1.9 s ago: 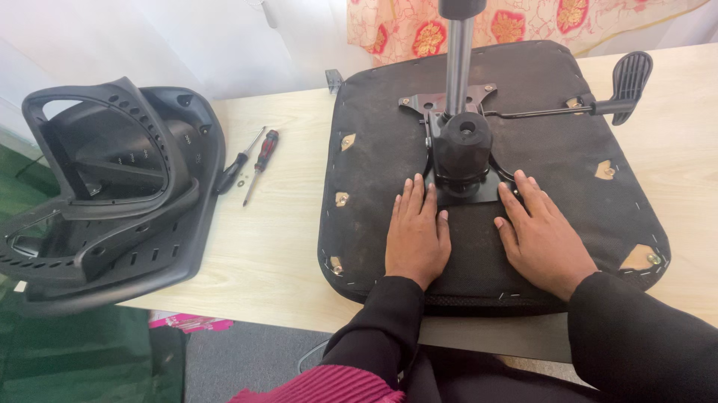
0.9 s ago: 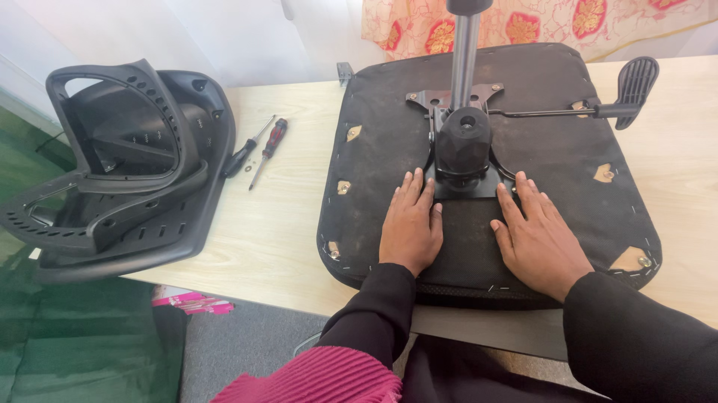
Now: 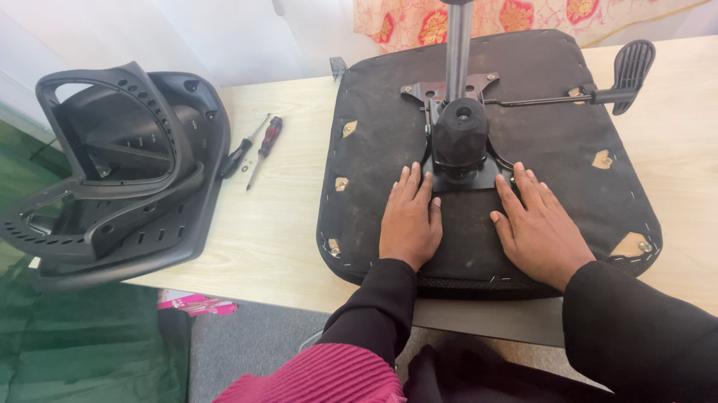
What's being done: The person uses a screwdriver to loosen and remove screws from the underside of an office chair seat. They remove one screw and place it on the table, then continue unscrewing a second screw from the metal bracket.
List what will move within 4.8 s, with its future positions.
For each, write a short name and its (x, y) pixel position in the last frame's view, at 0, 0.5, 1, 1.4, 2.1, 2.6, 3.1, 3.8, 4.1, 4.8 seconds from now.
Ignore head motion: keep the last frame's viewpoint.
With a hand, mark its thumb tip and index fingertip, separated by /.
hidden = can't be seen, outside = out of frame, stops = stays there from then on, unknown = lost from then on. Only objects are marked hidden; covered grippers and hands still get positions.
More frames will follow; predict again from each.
left hand: (436, 199)/(427, 173) (436, 201)/(424, 172) (433, 200)/(412, 167) (429, 198)/(410, 168) (417, 188)/(402, 163) (374, 169)/(377, 156) (374, 171)/(382, 161) (294, 176)/(296, 160) (259, 189)/(239, 178) (265, 181)/(262, 182)
right hand: (496, 213)/(504, 177) (494, 213)/(502, 176) (495, 216)/(513, 163) (501, 214)/(519, 162) (501, 211)/(515, 164) (498, 213)/(511, 163) (493, 212)/(511, 163) (481, 208)/(503, 167) stops

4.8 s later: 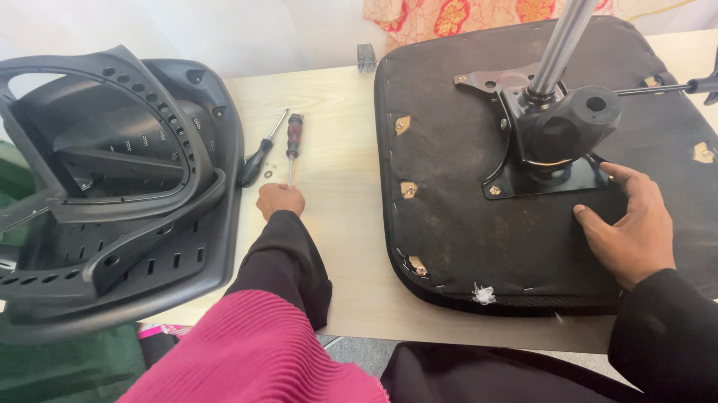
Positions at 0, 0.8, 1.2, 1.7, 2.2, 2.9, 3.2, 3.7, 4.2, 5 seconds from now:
red and black screwdriver: (294, 143) (429, 99) (605, 150) (684, 179) outside outside outside outside outside outside
left hand: (293, 188)/(288, 190) (404, 193)/(419, 193) (499, 216)/(510, 218) (549, 223)/(563, 222) (576, 218)/(585, 202) (571, 212)/(566, 187) (577, 202)/(558, 169) (584, 182)/(537, 140) (575, 192)/(539, 148) outside
right hand: (581, 209)/(608, 170) (592, 208)/(625, 163) (621, 228)/(649, 156) (713, 184)/(699, 150) outside outside outside outside outside outside

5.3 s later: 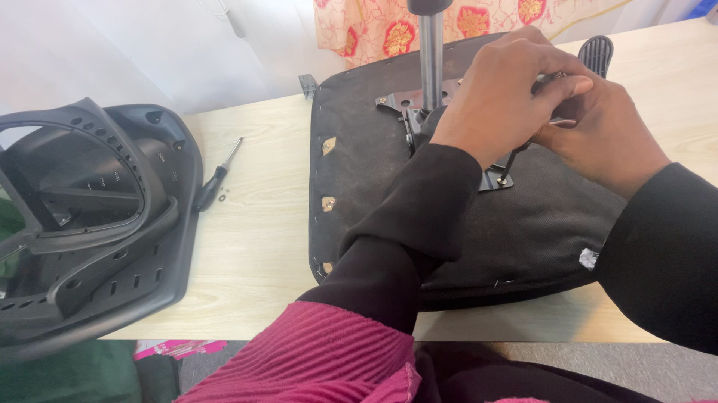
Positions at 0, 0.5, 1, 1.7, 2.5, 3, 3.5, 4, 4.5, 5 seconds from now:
red and black screwdriver: (538, 106) (542, 109) (542, 106) (542, 107) (564, 109) (549, 106) (545, 106) (534, 104) (550, 104) (560, 101)
left hand: (583, 78)/(577, 67) (408, 119)/(416, 112) (292, 191)/(292, 191) (232, 205)/(245, 201) (361, 173)/(361, 159) (459, 193)/(467, 185) (478, 216)/(484, 200) stops
right hand: (525, 128)/(539, 88) (527, 121)/(542, 92) (525, 118)/(541, 92) (527, 111)/(548, 88) (579, 86)/(587, 58) (532, 91)/(563, 69) (568, 80)/(542, 54) (535, 80)/(546, 61) (536, 75)/(573, 54) (570, 66)/(574, 49)

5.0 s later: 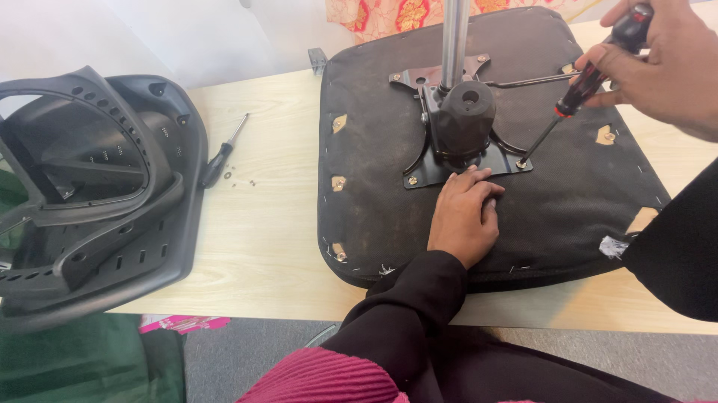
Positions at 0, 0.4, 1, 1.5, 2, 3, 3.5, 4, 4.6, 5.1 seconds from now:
red and black screwdriver: (586, 83) (572, 85) (584, 85) (587, 86) (576, 85) (555, 88) (559, 89) (561, 88) (559, 86) (565, 85)
right hand: (600, 44)/(605, 25) (589, 54)/(578, 35) (595, 52)/(603, 30) (613, 48)/(611, 17) (597, 46)/(609, 11) (576, 42)/(573, 12) (574, 52)/(575, 22) (588, 51)/(583, 23) (596, 41)/(582, 23) (604, 33)/(594, 20)

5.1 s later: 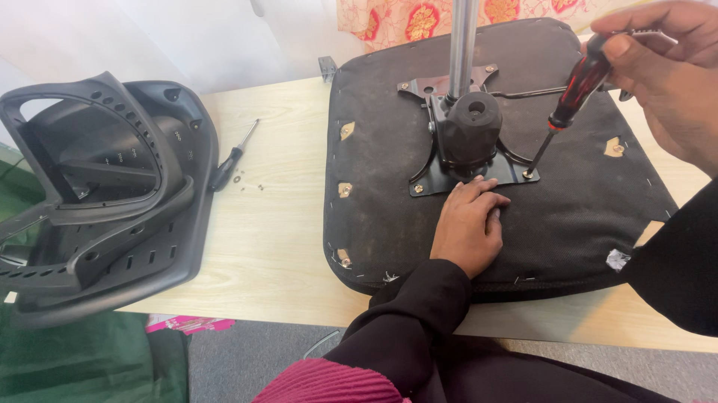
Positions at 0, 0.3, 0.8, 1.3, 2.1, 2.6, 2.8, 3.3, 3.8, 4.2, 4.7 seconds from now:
red and black screwdriver: (573, 97) (569, 99) (569, 102) (573, 102) (581, 105) (593, 104) (592, 104) (600, 107) (605, 104) (598, 102) (606, 100)
brass bracket screw: (527, 175) (529, 174) (530, 173) (533, 173) (538, 173) (546, 171) (546, 172) (562, 171) (561, 169) (549, 169) (566, 168)
right hand: (614, 47)/(604, 34) (622, 45)/(595, 38) (600, 65)/(605, 39) (615, 50)/(602, 35) (612, 66)/(607, 45) (634, 63)/(628, 40) (622, 67)/(623, 43) (634, 65)/(632, 47) (639, 62)/(654, 30) (648, 61)/(642, 38) (646, 62)/(636, 33)

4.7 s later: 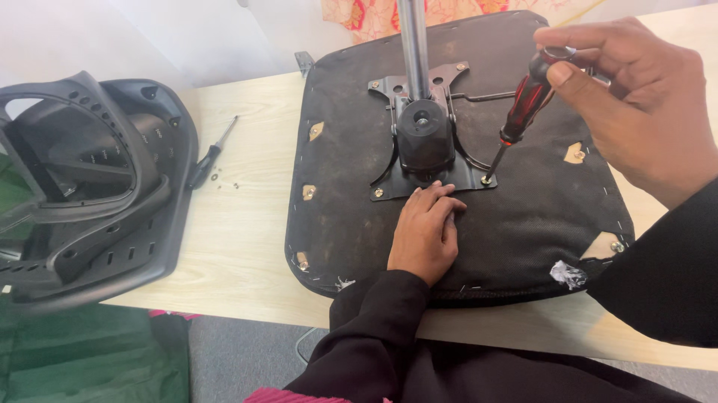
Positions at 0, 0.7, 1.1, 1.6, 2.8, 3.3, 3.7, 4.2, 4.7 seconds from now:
red and black screwdriver: (523, 112) (517, 117) (507, 124) (506, 119) (519, 114) (520, 110) (529, 111) stops
right hand: (556, 74)/(547, 43) (528, 82)/(531, 64) (518, 94)/(517, 75) (516, 91)/(515, 57) (528, 89)/(531, 50) (546, 73)/(532, 51) (550, 72)/(551, 53) (585, 53)/(561, 40) (564, 69)/(560, 42)

